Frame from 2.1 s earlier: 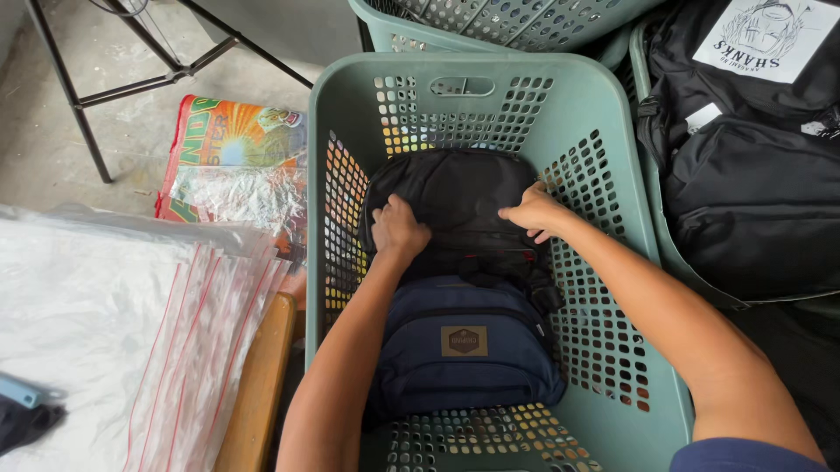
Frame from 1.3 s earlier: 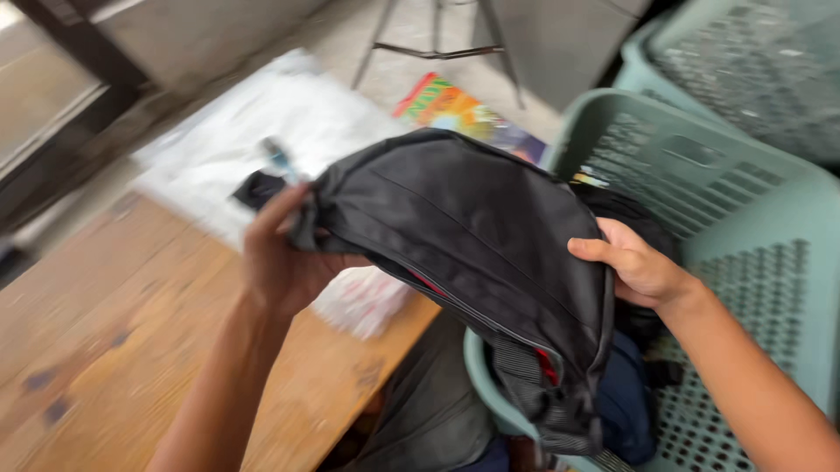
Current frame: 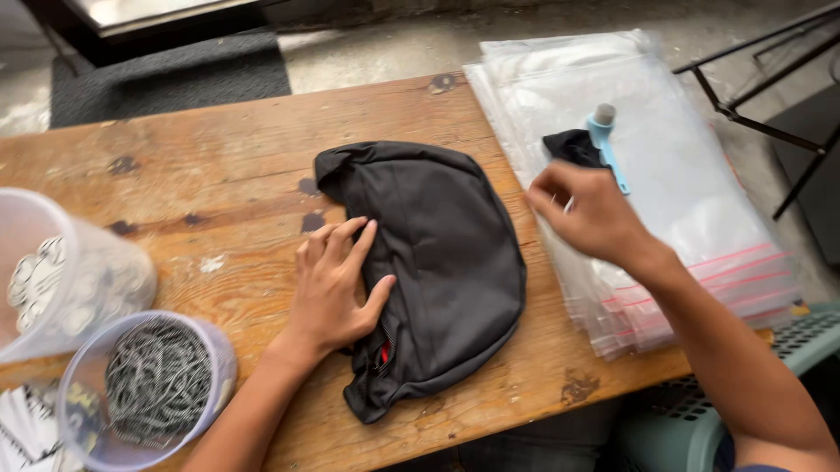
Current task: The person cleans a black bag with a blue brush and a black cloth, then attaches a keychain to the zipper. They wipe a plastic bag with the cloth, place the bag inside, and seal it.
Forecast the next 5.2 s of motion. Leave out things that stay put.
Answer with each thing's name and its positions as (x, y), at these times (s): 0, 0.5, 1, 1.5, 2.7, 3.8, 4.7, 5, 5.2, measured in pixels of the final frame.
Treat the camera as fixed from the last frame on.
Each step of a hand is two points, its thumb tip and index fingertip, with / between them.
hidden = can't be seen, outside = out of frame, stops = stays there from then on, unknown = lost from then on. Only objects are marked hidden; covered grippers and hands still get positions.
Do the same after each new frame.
light blue brush: (606, 144) (605, 140) (432, 279) (390, 153) (427, 297) (423, 163) (424, 386) (489, 192) (442, 265)
left hand: (389, 282)/(376, 225) (398, 289)/(382, 224) (384, 275)/(367, 222) (370, 280)/(360, 225) (378, 308)/(367, 234) (379, 319)/(401, 240) (383, 317)/(401, 241) (384, 321)/(388, 237) (383, 320)/(374, 229)
right hand: (529, 197)/(532, 192) (617, 159)/(629, 160) (450, 285)/(437, 278) (401, 167)/(391, 156) (436, 309)/(427, 298) (430, 172)/(426, 163) (439, 381)/(426, 379) (510, 212)/(495, 206) (453, 270)/(447, 261)

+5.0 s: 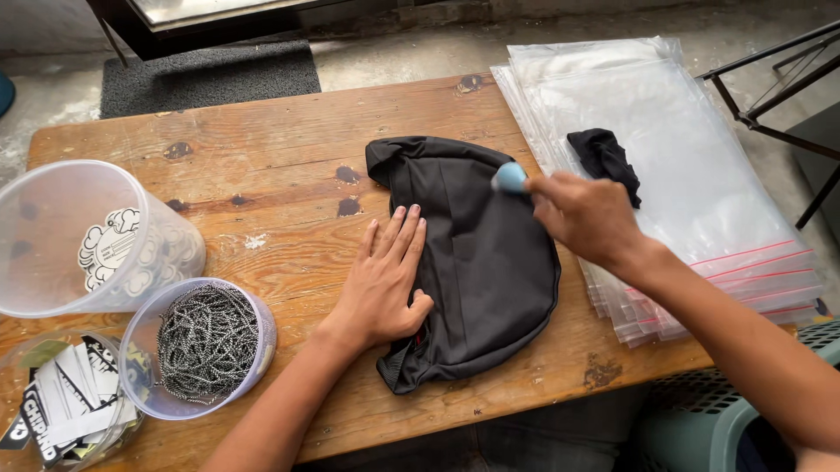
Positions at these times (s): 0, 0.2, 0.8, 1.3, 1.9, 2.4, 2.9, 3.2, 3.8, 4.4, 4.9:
light blue brush: (521, 182) (476, 249) (460, 185) (470, 241) (446, 160) (577, 251) (533, 333) (596, 277) (584, 292) (545, 367) (614, 262)
left hand: (417, 302)/(424, 223) (417, 302)/(411, 215) (413, 293)/(411, 217) (414, 294)/(413, 218) (417, 296)/(413, 218) (418, 298)/(414, 219) (419, 296)/(417, 223) (562, 333)/(530, 307) (527, 289)/(504, 300) (521, 276)/(497, 293) (503, 206)/(530, 165)
right hand: (542, 202)/(527, 196) (487, 254)/(481, 245) (467, 198)/(466, 187) (483, 256)/(474, 243) (455, 171)/(452, 162) (585, 261)/(579, 250) (552, 339)/(534, 323) (603, 287)/(594, 274) (589, 305)/(585, 291) (568, 389)/(553, 367) (630, 274)/(619, 260)

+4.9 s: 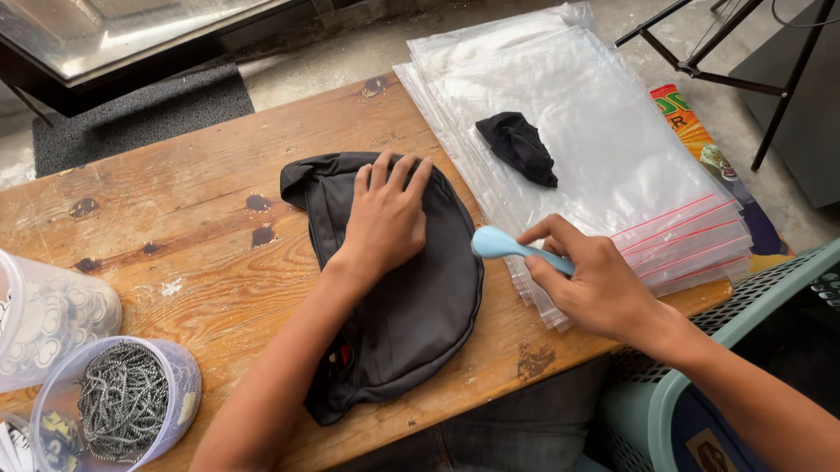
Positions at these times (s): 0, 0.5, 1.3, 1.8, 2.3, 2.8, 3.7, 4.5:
black waist bag: (391, 282) (394, 278) (387, 274) (387, 272) (382, 280) (383, 273) (384, 275) (385, 225)
light blue brush: (518, 249) (437, 150) (458, 294) (384, 212) (361, 270) (382, 303) (442, 325) (544, 81)
left hand: (410, 209)/(428, 163) (410, 189)/(412, 193) (373, 266)/(367, 222) (341, 284)/(332, 242) (325, 284)/(318, 249) (346, 312)/(335, 259) (343, 326)/(334, 254) (323, 271)/(310, 284)
right hand: (535, 259)/(523, 246) (445, 157)/(443, 150) (476, 309)/(466, 295) (398, 224)/(386, 207) (381, 284)/(362, 269) (396, 309)/(387, 303) (493, 331)/(463, 314) (500, 117)/(522, 127)

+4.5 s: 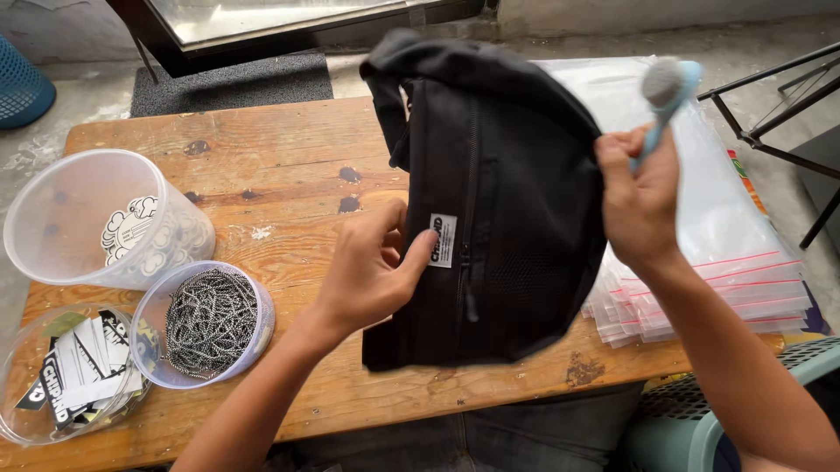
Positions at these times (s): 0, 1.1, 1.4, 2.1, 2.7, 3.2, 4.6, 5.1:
black waist bag: (488, 210) (454, 265) (456, 259) (457, 257) (457, 257) (457, 268) stops
light blue brush: (661, 111) (428, 207) (451, 367) (439, 285) (435, 282) (412, 218) (486, 182) (542, 318)
left hand: (430, 237)/(417, 246) (396, 246)/(396, 222) (394, 249)/(397, 229) (401, 238)/(391, 237) (397, 220)/(397, 214) (383, 232)/(388, 217) (420, 264)/(438, 229) (423, 262)/(440, 228)
right hand: (610, 136)/(629, 148) (440, 221)/(434, 213) (469, 370)/(456, 370) (456, 296)/(444, 282) (448, 292)/(445, 278) (427, 237)/(424, 229) (502, 196)/(496, 189) (558, 324)/(547, 318)

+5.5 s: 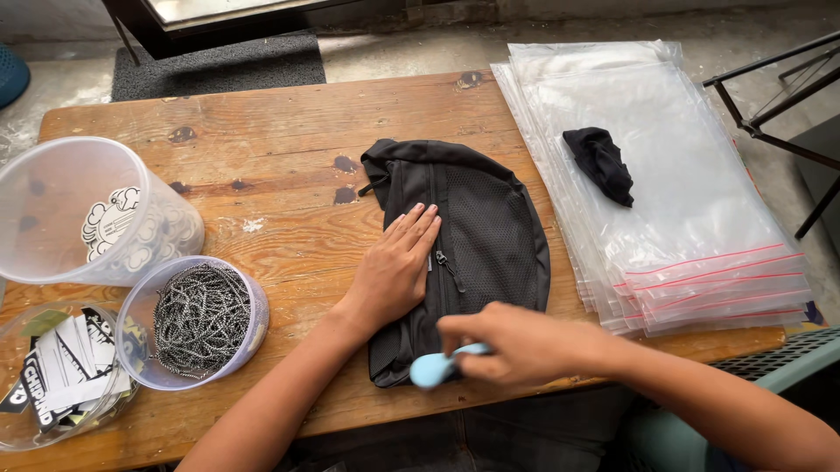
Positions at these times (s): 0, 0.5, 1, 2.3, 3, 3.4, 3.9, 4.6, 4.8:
black waist bag: (459, 260) (464, 265) (465, 265) (458, 260) (460, 265) (462, 266) (466, 260) (390, 200) (423, 219)
light blue brush: (449, 363) (530, 196) (461, 182) (470, 277) (461, 83) (549, 75) (592, 102) stops
left hand: (423, 256)/(440, 220) (431, 253)/(421, 211) (430, 252)/(420, 209) (399, 253)/(411, 209) (401, 252)/(411, 209) (408, 254)/(418, 208) (413, 247)/(425, 214) (414, 250)/(397, 214) (438, 284)/(438, 242)
right hand: (463, 362)/(446, 358) (551, 213)/(541, 199) (474, 195)/(466, 182) (488, 282)/(474, 266) (489, 108)/(470, 89) (574, 102)/(560, 83) (472, 163)/(470, 130) (464, 294)/(501, 298) (481, 290)/(486, 268)

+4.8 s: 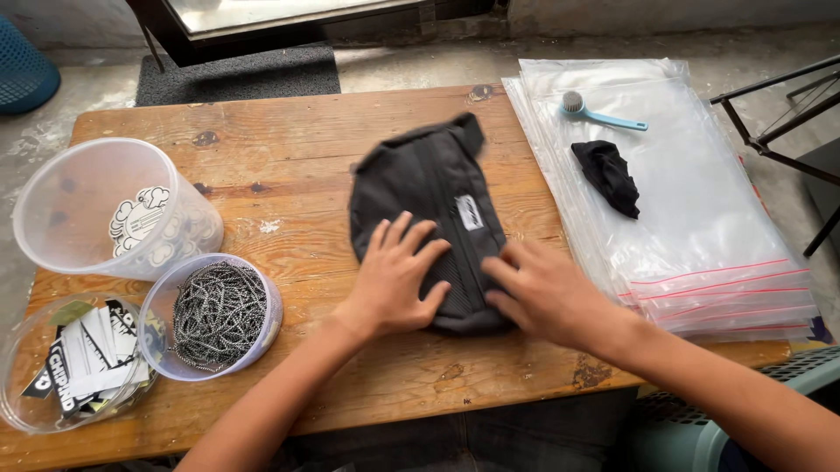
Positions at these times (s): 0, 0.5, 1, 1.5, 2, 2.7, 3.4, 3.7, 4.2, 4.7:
black waist bag: (430, 226) (482, 296) (472, 274) stops
thin tag chain: hidden hidden hidden (135, 247) hidden hidden (557, 256) (524, 277) (517, 287) (526, 284)
cartoon skull-and-bones keychain tag: hidden hidden hidden hidden hidden (239, 230) (509, 268) (492, 290) (497, 295) (500, 293)
left hand: (445, 288)/(446, 247) (224, 337)/(235, 323) (79, 363)/(95, 358) (64, 288)/(60, 265) (103, 280)/(103, 259) (231, 217)/(222, 202) (516, 268)/(490, 275) (495, 294)/(483, 295) (488, 306)/(486, 300) (494, 307)/(498, 296)
right hand: (487, 295)/(493, 274) (356, 320)/(372, 302) (212, 315)/(213, 309) (63, 165)/(43, 183) (172, 226)/(161, 200) (281, 229)/(269, 184) (576, 247)/(571, 245) (527, 286)/(529, 278) (517, 291)/(523, 289) (519, 294)/(530, 266)

